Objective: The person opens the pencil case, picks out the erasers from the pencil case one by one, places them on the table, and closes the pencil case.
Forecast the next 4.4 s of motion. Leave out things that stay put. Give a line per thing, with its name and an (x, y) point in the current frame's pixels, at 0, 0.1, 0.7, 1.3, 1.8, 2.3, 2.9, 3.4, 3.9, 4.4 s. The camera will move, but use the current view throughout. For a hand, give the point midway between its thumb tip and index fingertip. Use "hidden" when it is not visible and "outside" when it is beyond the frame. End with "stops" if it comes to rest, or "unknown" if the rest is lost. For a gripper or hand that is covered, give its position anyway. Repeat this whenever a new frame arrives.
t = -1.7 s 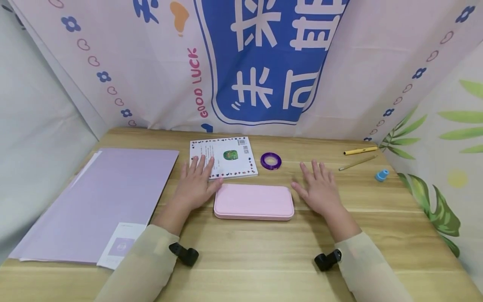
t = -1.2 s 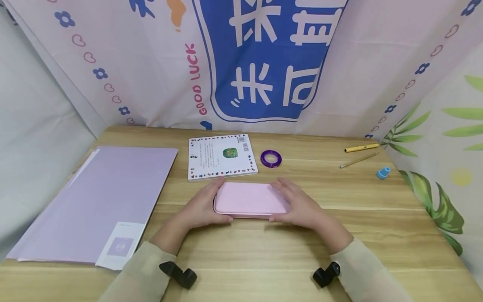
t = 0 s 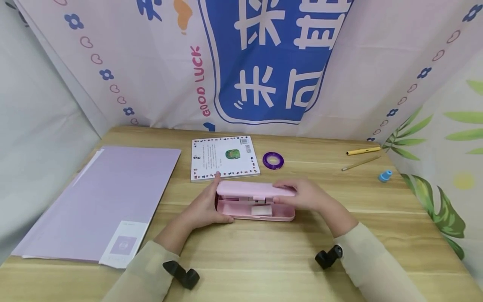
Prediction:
pink pencil case: (256, 201) (256, 199) (256, 189) stops
long white eraser: (261, 211) (261, 211) (261, 211) (261, 211) (261, 210) (276, 200) (364, 193) (383, 203) stops
right hand: (267, 190) (272, 181) (283, 158) (269, 189) (261, 211) (279, 206) (362, 195) (380, 204) (355, 196) (279, 197)

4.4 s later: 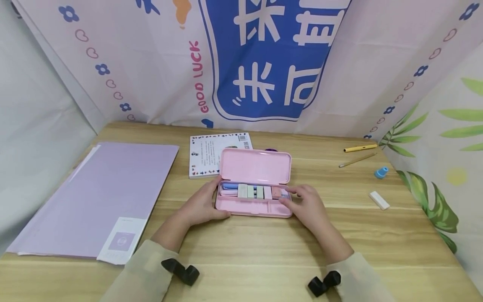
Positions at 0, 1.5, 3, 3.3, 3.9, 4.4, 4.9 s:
salmon pink eraser: (276, 192) (286, 192) hidden (368, 204) stops
light pink eraser: (268, 192) (268, 192) (268, 192) (268, 192) (270, 192) (294, 188) (356, 201)
right hand: (277, 194) (283, 194) (345, 197) (289, 193) (263, 194) (288, 192) (351, 203)

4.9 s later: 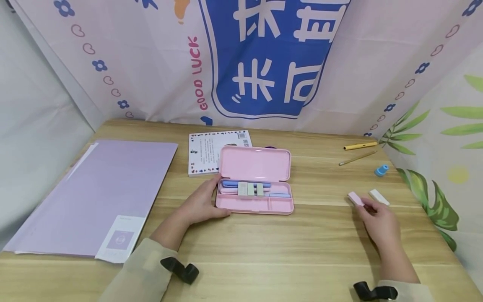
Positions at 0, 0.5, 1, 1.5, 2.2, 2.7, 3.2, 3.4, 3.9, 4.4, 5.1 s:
pale green eraser: (260, 190) (260, 190) (260, 190) (260, 189) (280, 186) (364, 197) (391, 218) stops
right hand: (351, 201) (351, 204) (278, 195) (254, 194) (275, 188) (360, 199) (388, 218) (387, 218) (352, 200) (269, 192) (245, 192)

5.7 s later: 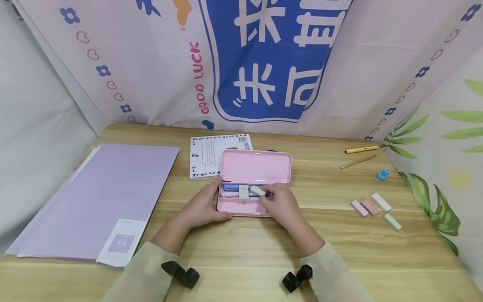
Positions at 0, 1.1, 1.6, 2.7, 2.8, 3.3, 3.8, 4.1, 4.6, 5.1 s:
pale green eraser: (257, 191) (379, 217) (381, 223) stops
wide off-white eraser: (244, 192) (244, 192) (244, 192) (244, 192) (244, 192) (245, 192) (249, 190) (270, 190) (335, 205) (365, 223)
right hand: (256, 193) (375, 219) (378, 225) (244, 196) (238, 196) (239, 194) (244, 193) (266, 193) (331, 208) (362, 224)

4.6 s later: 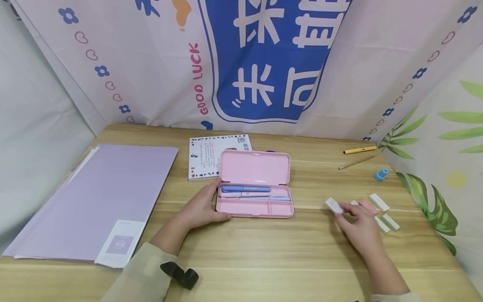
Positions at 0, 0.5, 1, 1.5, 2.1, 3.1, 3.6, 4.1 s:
pink pencil case: (254, 187) (254, 187) (254, 187) (254, 187) (255, 187) (254, 198) stops
wide off-white eraser: (334, 206) (364, 223) stops
right hand: (330, 208) (360, 224) (361, 223) (335, 192) (280, 154) (286, 177) (278, 194) (276, 196)

